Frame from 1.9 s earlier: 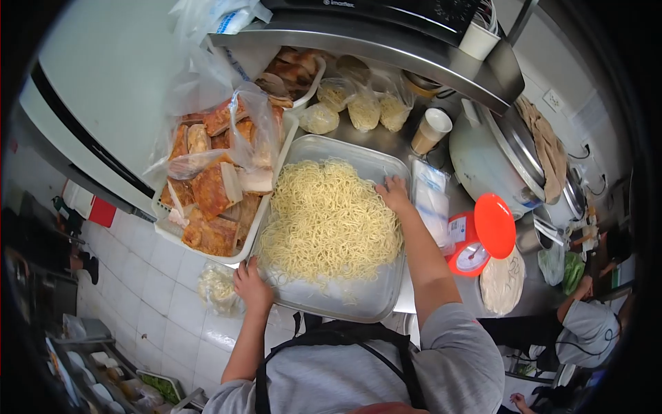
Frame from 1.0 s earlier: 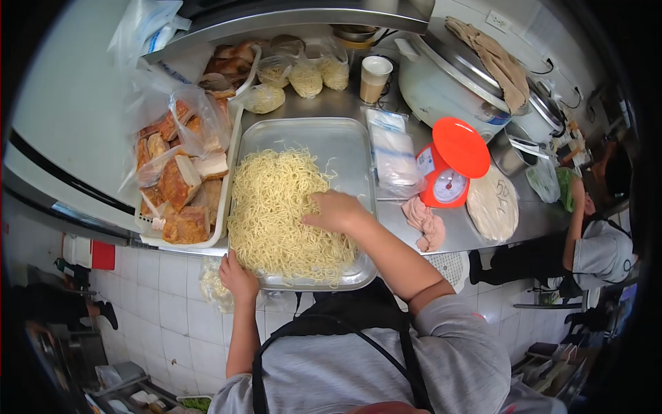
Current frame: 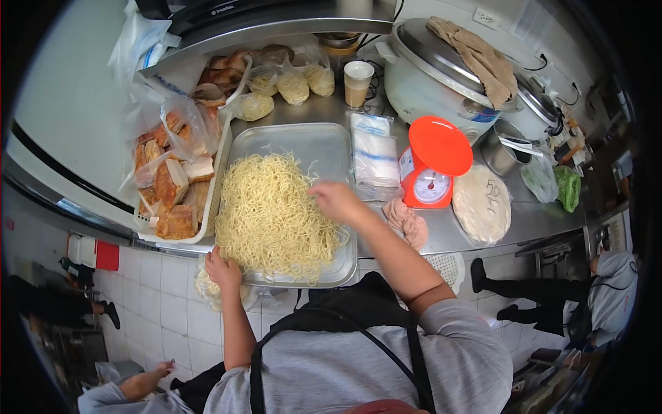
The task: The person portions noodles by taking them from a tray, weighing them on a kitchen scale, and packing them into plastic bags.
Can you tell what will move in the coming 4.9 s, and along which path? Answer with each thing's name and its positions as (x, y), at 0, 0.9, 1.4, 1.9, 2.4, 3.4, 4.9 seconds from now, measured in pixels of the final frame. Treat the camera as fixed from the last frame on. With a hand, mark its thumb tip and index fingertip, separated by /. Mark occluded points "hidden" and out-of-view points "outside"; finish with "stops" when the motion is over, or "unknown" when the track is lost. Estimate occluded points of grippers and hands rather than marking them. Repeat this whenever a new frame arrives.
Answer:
pack of plastic bags: (374, 155) (374, 148) (376, 148) (382, 165) (386, 192) (396, 178) (394, 186)
pink cloth: (407, 223) hidden hidden hidden (436, 224) (431, 230) (431, 230)
left hand: (228, 260)/(215, 247) (335, 211)/(335, 193) (354, 183)/(352, 163) (363, 193)/(361, 191) (358, 217)/(356, 211) (382, 202)/(383, 197) (386, 187)/(386, 189)
right hand: (318, 198)/(312, 195) (377, 181)/(378, 174) (377, 177)/(376, 172) (383, 204)/(381, 195) (450, 228)/(452, 222) (391, 212)/(391, 212) (402, 192)/(400, 189)

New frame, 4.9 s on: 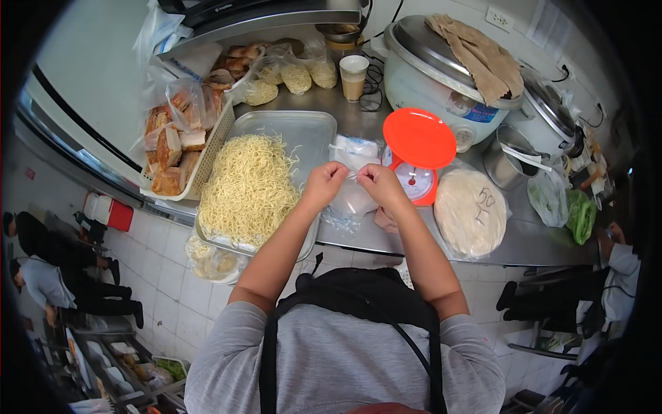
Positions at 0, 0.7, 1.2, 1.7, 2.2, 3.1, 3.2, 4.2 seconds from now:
pack of plastic bags: (353, 171) (349, 169) (325, 182) stops
clear plastic bag: (351, 195) (269, 157) (230, 228) (189, 252) (165, 183) (213, 184) (214, 178) (257, 192)
left hand: (344, 170)/(345, 173) (202, 141)/(213, 145) (232, 169)/(225, 172) (190, 210)/(186, 207) (188, 191)/(185, 187) (233, 208)/(229, 203) (234, 211)/(230, 207) (185, 214)/(188, 205)
right hand: (361, 178)/(361, 175) (337, 219)/(340, 183) (368, 217)/(375, 183) (200, 223)/(200, 218) (200, 187)/(206, 188) (233, 171)/(229, 173) (236, 163)/(232, 166) (241, 173)/(243, 170)

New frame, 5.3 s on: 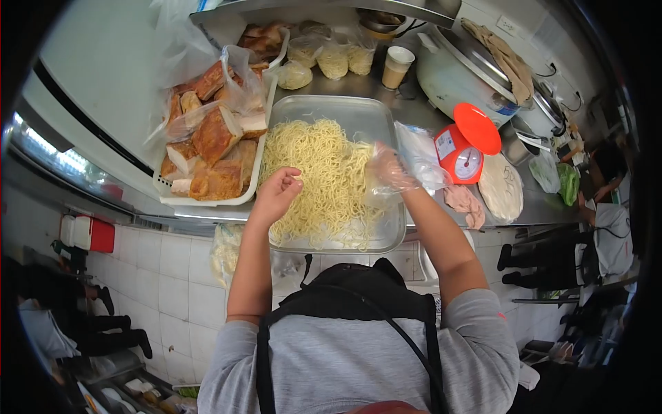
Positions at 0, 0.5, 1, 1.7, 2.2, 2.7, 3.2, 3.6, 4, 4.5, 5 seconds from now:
clear plastic bag: (387, 176) (412, 106) (415, 102) (422, 53) (519, 49) (567, 57) (494, 129) (502, 107) (414, 71) (497, 73) (539, 81)
portion of yellow noodles: (359, 164) (358, 98) (357, 87) (372, 58) (474, 60) (535, 74) (477, 124) (479, 126) stops
handful of yellow noodles: hidden hidden hidden hidden hidden hidden hidden (371, 126) (366, 59) (457, 36) (516, 81)
left hand: (301, 184)/(300, 174) (347, 153)/(347, 146) (310, 93)/(316, 93) (368, 123)/(368, 110) unknown
right hand: (365, 162)/(365, 149) (379, 83)/(380, 66) (381, 76)/(376, 48) (382, 12)/outside unknown

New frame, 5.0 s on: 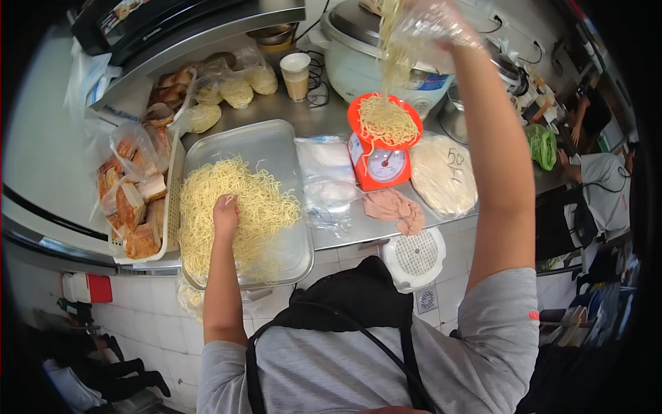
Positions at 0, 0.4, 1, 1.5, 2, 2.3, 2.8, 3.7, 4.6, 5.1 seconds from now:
clear plastic bag: (429, 31) (413, 110) (431, 98) (288, 196) (278, 204) (228, 155) (238, 116) (435, 64) (424, 105) (433, 136)
handful of yellow noodles: (393, 47) (378, 114) hidden hidden hidden hidden hidden hidden hidden hidden
handful of yellow noodles: hidden hidden hidden (217, 183) (226, 209) (186, 147) (188, 120) (394, 48) (391, 114) hidden
left hand: (235, 197)/(237, 199) (248, 207)/(242, 200) (242, 205)/(236, 196) (206, 183)/(201, 176) (209, 209)/(205, 196) (176, 157)/(180, 148) (206, 164)/(216, 153) (221, 219)/(209, 211) (273, 162)/(258, 147) (384, 84)/(386, 97)
right hand: (403, 0)/(398, 0) (400, 103)/(404, 95) (418, 87)/(424, 85) (256, 198)/(248, 172) (249, 190)/(253, 191) (190, 144)/(187, 120) (197, 100)/(188, 87) (415, 39)/(403, 27) (410, 97)/(401, 78) (410, 137)/(407, 92)

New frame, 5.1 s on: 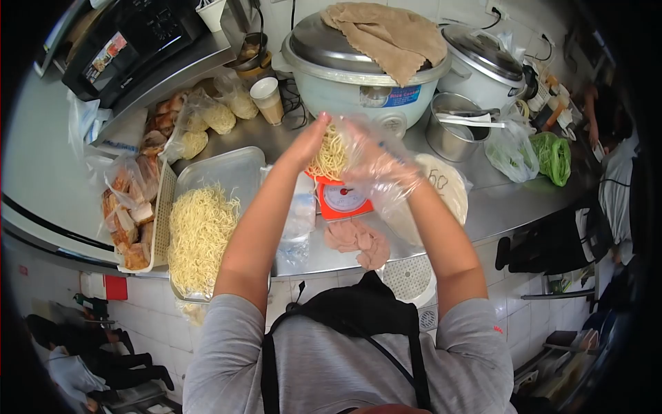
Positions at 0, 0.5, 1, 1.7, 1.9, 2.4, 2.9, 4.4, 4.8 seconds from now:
clear plastic bag: (378, 168) (349, 164) (353, 160) (343, 150) (337, 152) (348, 127) (328, 134) (223, 221) (226, 180)
portion of yellow noodles: (331, 153) hidden hidden (344, 159) (336, 163) (345, 140) (330, 137) (226, 229) (229, 185)
left hand: (322, 112)/(335, 123) (316, 124)/(332, 133) (349, 168)/(349, 144) (328, 135)/(324, 136) (319, 147)/(313, 148) (321, 165)/(317, 162) (319, 160)/(316, 160) (179, 213)/(180, 216) (155, 242)/(157, 234)
right hand: (347, 172)/(345, 119) (328, 156)/(334, 144) (328, 150)/(331, 138) (334, 164)/(331, 158) (337, 161)/(336, 154) (338, 126)/(347, 105) (330, 169)/(343, 146) (213, 234)/(216, 184) (209, 159)/(206, 162)

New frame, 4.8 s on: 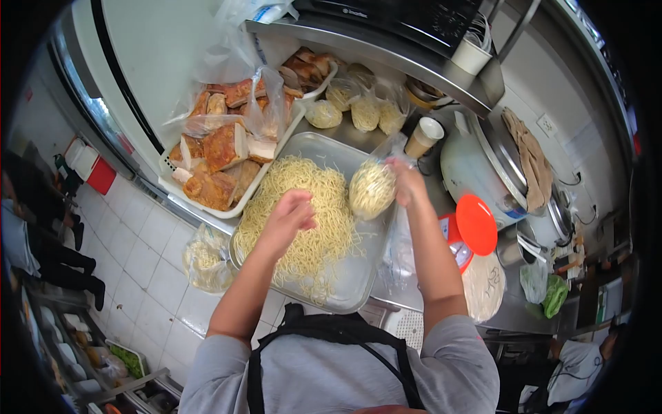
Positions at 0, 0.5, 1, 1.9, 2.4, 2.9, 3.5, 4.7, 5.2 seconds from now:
clear plastic bag: (374, 184) (348, 119) stops
clear plastic bag: hidden hidden hidden (439, 249) (406, 252) (401, 255) (354, 246) (392, 256) (306, 252)
portion of yellow noodles: (371, 189) (347, 125) stops
left hand: (309, 207)/(308, 197) (210, 251)/(212, 248) (304, 232)/(306, 226) (433, 236)/(427, 237) (418, 230)/(420, 226) (410, 227)/(404, 224) (401, 258)/(393, 255) (402, 309)/(406, 302) (234, 251)/(235, 248)
right hand: (393, 162)/(383, 161) (355, 101)/(360, 97) (442, 289)/(449, 281) (468, 235)/(461, 230) (439, 234)/(428, 226) (420, 238)/(416, 240) (389, 257)/(403, 263) (380, 226)/(369, 218) (290, 248)/(287, 225)

